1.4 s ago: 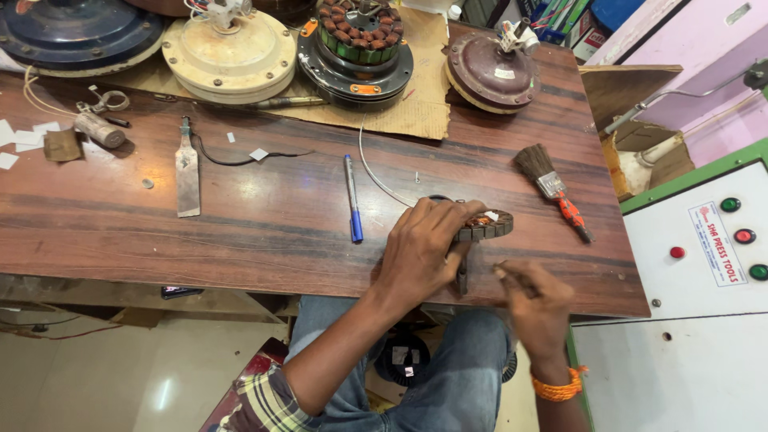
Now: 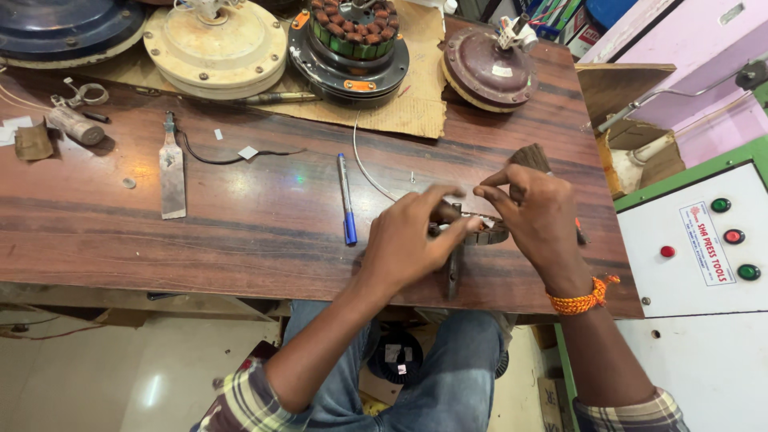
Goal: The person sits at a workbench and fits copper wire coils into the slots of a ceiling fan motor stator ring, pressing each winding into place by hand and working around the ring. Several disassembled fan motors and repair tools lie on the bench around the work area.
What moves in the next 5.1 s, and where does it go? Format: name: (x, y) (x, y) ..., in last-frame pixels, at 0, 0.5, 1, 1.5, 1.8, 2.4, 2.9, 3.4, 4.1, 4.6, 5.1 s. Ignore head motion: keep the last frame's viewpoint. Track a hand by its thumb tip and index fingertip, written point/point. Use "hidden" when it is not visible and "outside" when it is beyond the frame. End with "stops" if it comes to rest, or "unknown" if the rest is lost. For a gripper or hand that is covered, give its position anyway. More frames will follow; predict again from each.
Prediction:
thin copper wire: (475, 196) (468, 233) (454, 258) (508, 239) (498, 214) (472, 207) (468, 241) (468, 245) (509, 255) (491, 227) (485, 198)
left hand: (478, 225)/(457, 187) (454, 223)/(470, 212) (462, 247)/(469, 200) (460, 246)/(463, 212) (462, 246)/(467, 211) (467, 219)/(480, 204) (453, 221)/(467, 210) (455, 256)/(461, 208) (455, 249)/(462, 213) (457, 247)/(463, 223) (454, 243)/(465, 222)
right hand: (477, 188)/(490, 180) (475, 241)/(480, 229) (457, 272)/(453, 266) (519, 246)/(528, 242) (505, 214)/(515, 208) (477, 200)/(485, 193) (471, 250)/(483, 245) (473, 251)/(478, 250) (520, 264)/(527, 257) (499, 230)/(504, 223) (491, 194)/(499, 185)

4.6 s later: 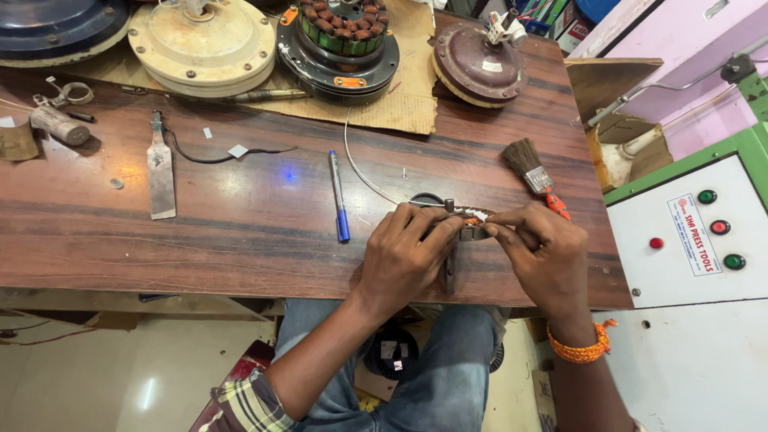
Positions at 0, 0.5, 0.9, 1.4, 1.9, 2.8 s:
thin copper wire: (484, 222) (478, 193) (487, 188) (490, 195) (481, 170) (466, 230)
left hand: (451, 243)/(456, 218) (448, 238)/(458, 217) (447, 238)/(451, 216) (447, 239)/(449, 213) (464, 252)/(450, 215) (443, 216)/(459, 204)
right hand: (492, 225)/(497, 218) (483, 189)/(491, 180) (491, 184)/(501, 178) (499, 193)/(508, 188) (487, 166)/(494, 161) (472, 237)/(481, 232)

